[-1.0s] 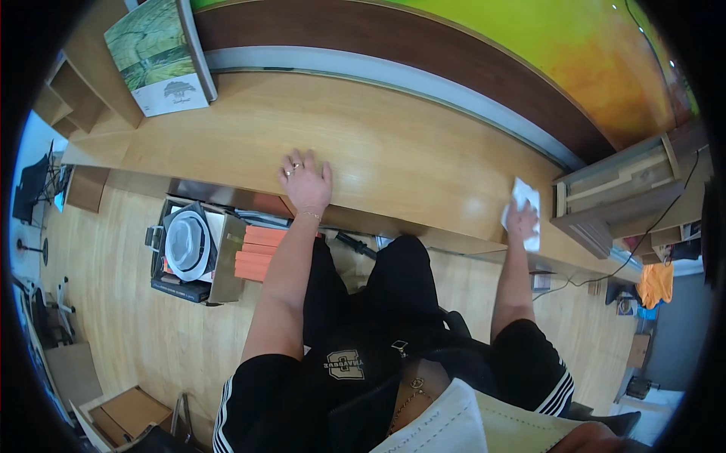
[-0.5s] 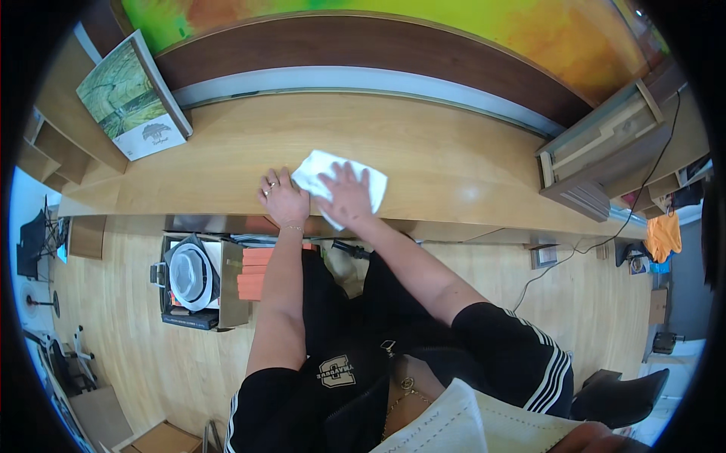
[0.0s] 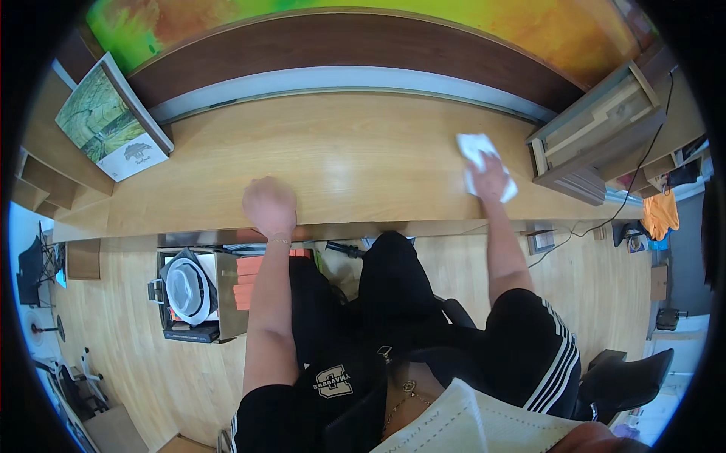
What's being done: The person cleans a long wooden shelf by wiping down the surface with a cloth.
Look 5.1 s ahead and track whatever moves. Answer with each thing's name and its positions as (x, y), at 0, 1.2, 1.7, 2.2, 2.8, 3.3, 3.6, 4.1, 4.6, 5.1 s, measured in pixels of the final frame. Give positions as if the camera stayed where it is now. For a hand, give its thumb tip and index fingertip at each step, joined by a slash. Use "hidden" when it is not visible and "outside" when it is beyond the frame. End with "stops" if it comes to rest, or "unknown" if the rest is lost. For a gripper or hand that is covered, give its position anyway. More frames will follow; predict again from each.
white cleaning cloth: (485, 166) (324, 167) (503, 191) (473, 178) (472, 177) (473, 178) (474, 180) (479, 176) (479, 175) hidden
left hand: (285, 186)/(267, 177) (282, 186)/(266, 177) (282, 184)/(266, 175) (286, 182)/(269, 174) (390, 432)/(412, 428) (383, 438)/(389, 435) (383, 408)/(372, 405) (381, 381)/(373, 385) (399, 433)/(395, 403) (443, 451)/(457, 397)
right hand: (470, 164)/(483, 151) (307, 180)/(309, 157) (484, 186)/(496, 174) (456, 174)/(469, 161) (455, 174)/(467, 161) (455, 174)/(468, 161) (456, 175)/(470, 163) (459, 170)/(473, 156) (460, 169)/(476, 154) unknown

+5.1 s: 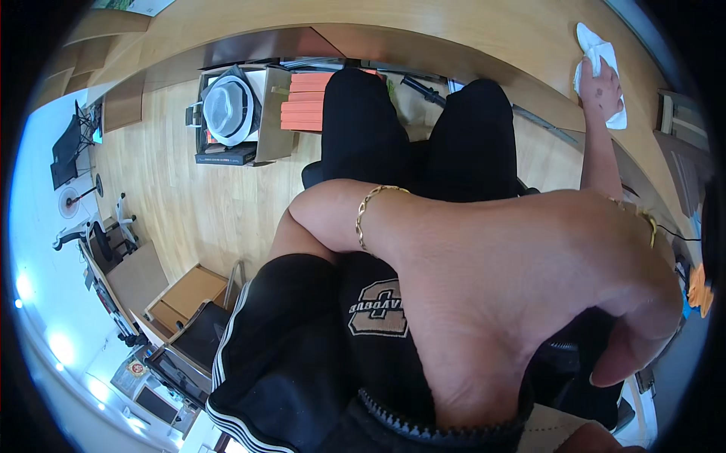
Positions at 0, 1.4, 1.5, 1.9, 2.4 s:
left hand: outside/(578, 382) (635, 351)/(653, 313) (624, 337)/(653, 302) (592, 397)/(666, 341) (599, 395)/(672, 342)

